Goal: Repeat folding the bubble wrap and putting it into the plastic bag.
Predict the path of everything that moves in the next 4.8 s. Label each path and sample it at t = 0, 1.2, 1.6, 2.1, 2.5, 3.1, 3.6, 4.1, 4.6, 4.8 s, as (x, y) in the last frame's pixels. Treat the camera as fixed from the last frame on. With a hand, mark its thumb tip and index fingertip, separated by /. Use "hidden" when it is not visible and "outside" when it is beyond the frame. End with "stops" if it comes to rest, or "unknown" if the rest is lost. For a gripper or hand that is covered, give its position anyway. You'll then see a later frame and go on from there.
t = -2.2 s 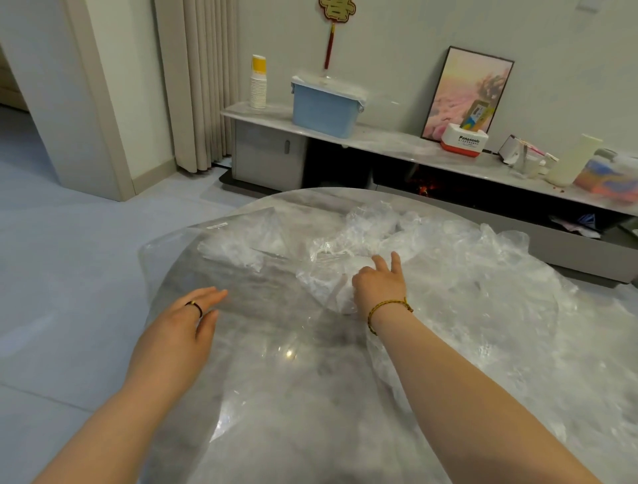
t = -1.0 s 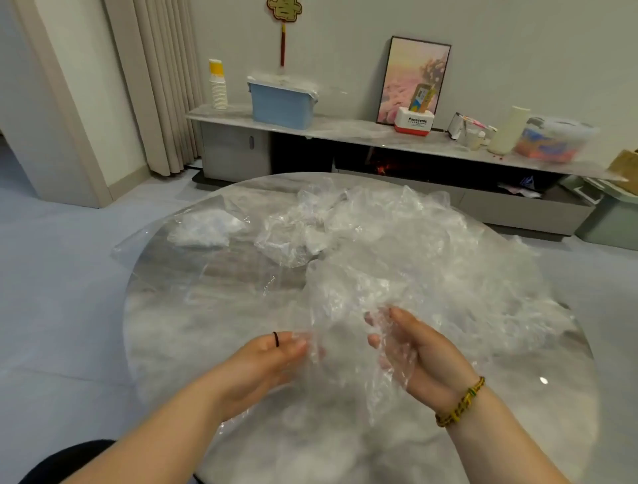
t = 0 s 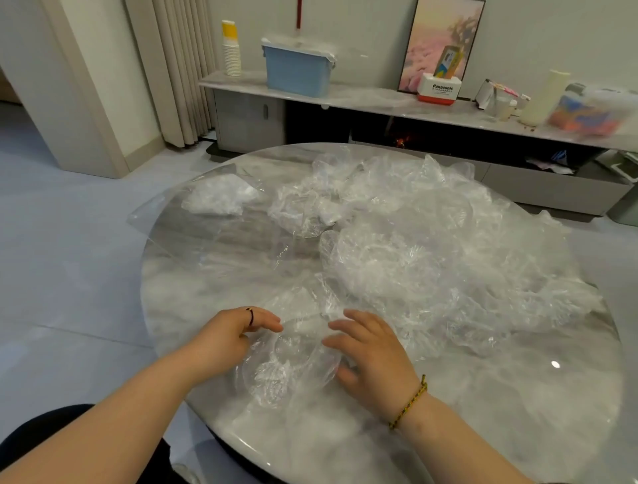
clear crinkled plastic wrap: (289, 349) (299, 375) (288, 378) (321, 344) (314, 341) (319, 338) (321, 339) (322, 341) (311, 343) (309, 338)
left hand: (233, 332)/(283, 326) (265, 317)/(265, 310) (272, 326)/(274, 313) (288, 340)/(288, 336) (277, 309)/(260, 322) (319, 346)/(326, 296) (327, 347)/(327, 297) (323, 337)/(327, 298) (293, 326)/(287, 324) (282, 334)/(272, 340)
right hand: (329, 364)/(321, 342) (362, 339)/(352, 295) (314, 416)/(314, 427) (351, 308)/(339, 321) (350, 331)/(350, 327) (336, 341)/(327, 317) (336, 330)/(335, 350) (329, 339)/(328, 329) (327, 359)/(322, 361) (285, 389)/(288, 355)

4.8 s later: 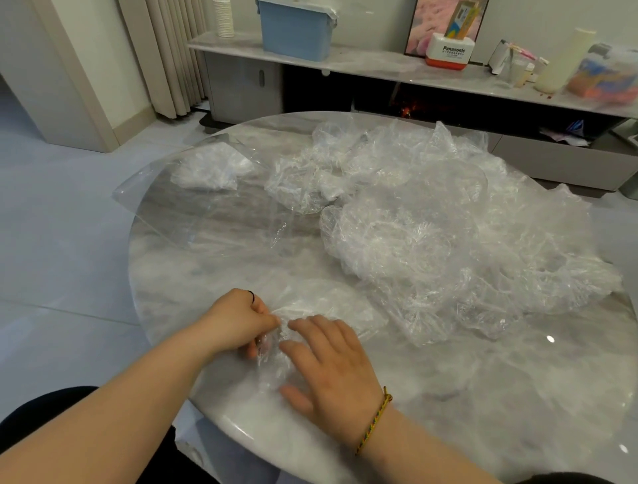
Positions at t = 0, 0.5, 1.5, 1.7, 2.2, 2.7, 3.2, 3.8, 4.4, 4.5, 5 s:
clear crinkled plastic wrap: (309, 321) (311, 325) (327, 332) (327, 333) (331, 325) (337, 317) (326, 283) (250, 198) (209, 165) stops
clear plastic bag: (204, 193) (204, 193) (204, 193) (204, 193) (204, 193) (204, 193) (204, 193) (185, 180) (174, 163) (172, 164) (179, 170)
left hand: (280, 317)/(269, 324) (288, 341)/(310, 322) (326, 346)/(316, 327) (336, 346)/(342, 290) (325, 297)/(309, 267) (336, 308)/(325, 301) (229, 212)/(209, 195) (216, 198)/(226, 215) (171, 159)/(206, 187) (168, 161)/(201, 185) (176, 178)/(194, 179)
right hand: (284, 376)/(286, 341) (307, 328)/(314, 343) (337, 312)/(326, 286) (331, 334)/(329, 319) (345, 303)/(354, 288) (337, 291)/(377, 262) (349, 281)/(354, 287) (259, 214)/(261, 205) (200, 165)/(208, 158) (188, 165)/(218, 166) (193, 186)/(178, 161)

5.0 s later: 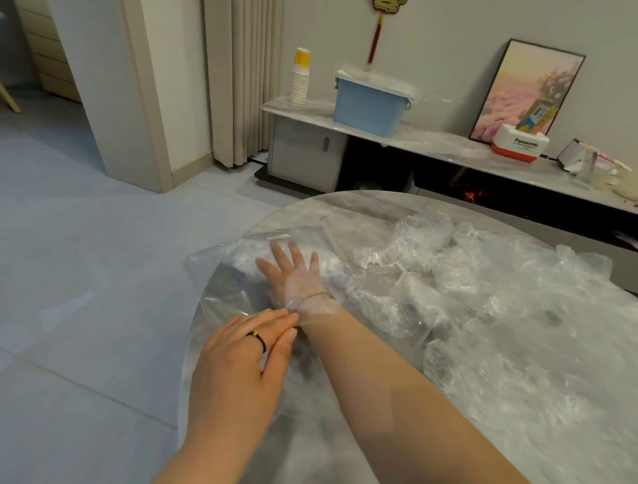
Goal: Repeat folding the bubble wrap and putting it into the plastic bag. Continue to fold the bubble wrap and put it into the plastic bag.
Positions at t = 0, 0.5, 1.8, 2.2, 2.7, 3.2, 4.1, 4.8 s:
clear crinkled plastic wrap: (291, 267) (294, 249) hidden hidden hidden hidden hidden hidden
clear crinkled plastic wrap: (384, 296) (384, 296) (421, 263) (522, 269) outside outside outside outside
clear plastic bag: (271, 284) (274, 271) (324, 286) stops
left hand: (287, 323)/(298, 311) (296, 305)/(295, 294) (259, 317)/(271, 296) (304, 348)/(289, 297) outside outside outside outside
right hand: (269, 285)/(257, 250) (279, 288)/(274, 253) (431, 263)/(424, 261) (618, 253)/(605, 251) outside outside outside outside/(476, 482)

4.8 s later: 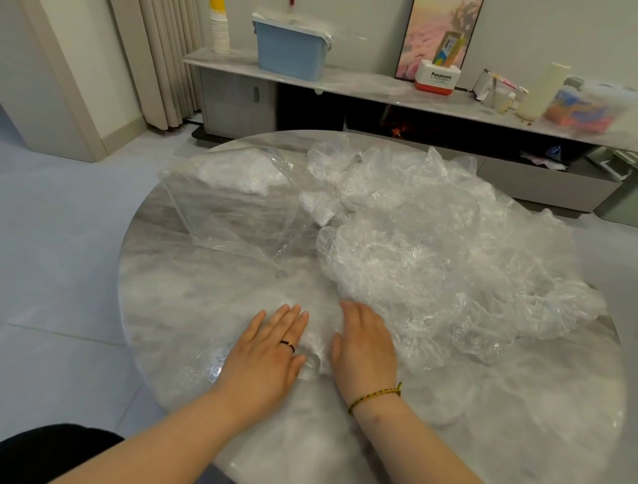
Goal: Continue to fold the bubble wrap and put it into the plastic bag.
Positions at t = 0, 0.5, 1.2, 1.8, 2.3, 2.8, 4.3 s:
clear crinkled plastic wrap: (311, 351) (302, 351) (290, 350) (292, 345) (307, 341) (312, 342) (315, 336)
left hand: (302, 332)/(297, 321) (308, 350)/(289, 355) (285, 317)/(279, 289) (259, 316)/(263, 319) (311, 356)/(302, 319) (287, 333)/(309, 311) (302, 327)/(273, 325)
right hand: (335, 330)/(339, 301) (313, 345)/(304, 294) (304, 348)/(304, 322) (272, 395)/(268, 402) (334, 318)/(329, 337) (335, 311)/(343, 288) (331, 331)/(345, 299)

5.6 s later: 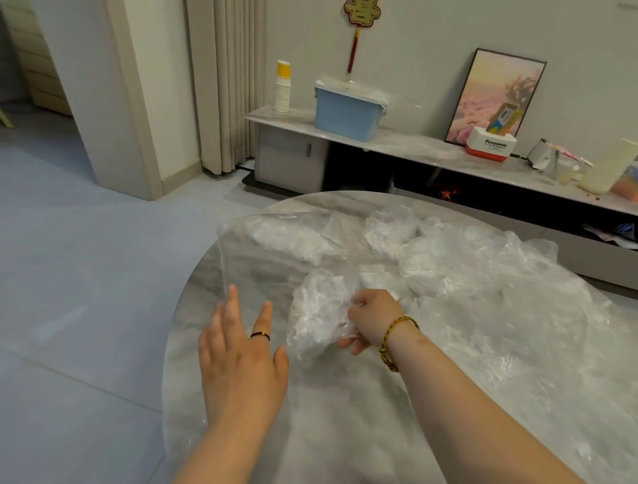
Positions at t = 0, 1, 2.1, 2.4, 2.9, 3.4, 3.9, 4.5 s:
clear crinkled plastic wrap: (321, 311) (274, 243) (273, 242) (283, 244) hidden hidden hidden hidden
clear crinkled plastic wrap: (474, 354) (474, 354) (474, 354) (474, 354) (474, 354) (456, 381) (447, 446) outside
clear plastic bag: (284, 274) (265, 263) (269, 260) (278, 266) (289, 275) stops
left hand: (283, 378)/(265, 327) (256, 351)/(258, 307) (274, 334)/(256, 269) (268, 337)/(257, 279) (350, 373)/(351, 339) (437, 480)/(415, 369) outside/(441, 426) outside
right hand: (360, 315)/(345, 312) (279, 243)/(279, 241) (266, 253)/(255, 230) (294, 292)/(275, 260) (467, 483)/(472, 430) (521, 411)/(489, 406) outside/(445, 476) outside

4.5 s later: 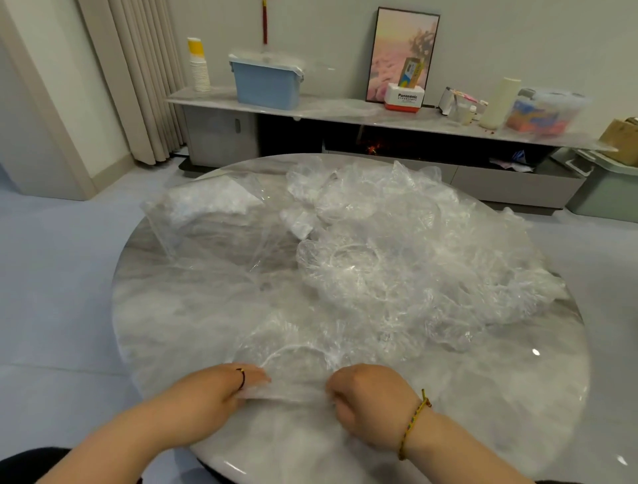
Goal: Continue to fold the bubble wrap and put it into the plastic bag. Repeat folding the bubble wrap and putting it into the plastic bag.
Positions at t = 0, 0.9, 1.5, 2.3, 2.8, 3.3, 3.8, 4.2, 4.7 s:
clear crinkled plastic wrap: (299, 364) (308, 355) (308, 365) (286, 379) (293, 359) (301, 368) (322, 377) (313, 372) (314, 367)
left hand: (253, 380)/(283, 376) (285, 321)/(276, 295) (300, 377)/(294, 367) (287, 336)/(276, 326) (253, 346)/(250, 342) (288, 371)/(288, 358) (316, 348)/(313, 351) (314, 386)/(292, 373) (323, 374)/(296, 381)
right hand: (331, 393)/(318, 387) (342, 330)/(342, 333) (322, 339)/(312, 333) (318, 345)/(305, 330) (269, 406)/(271, 411) (324, 351)/(323, 353) (324, 345)/(327, 305) (316, 354)/(315, 331) (325, 329)/(333, 348)

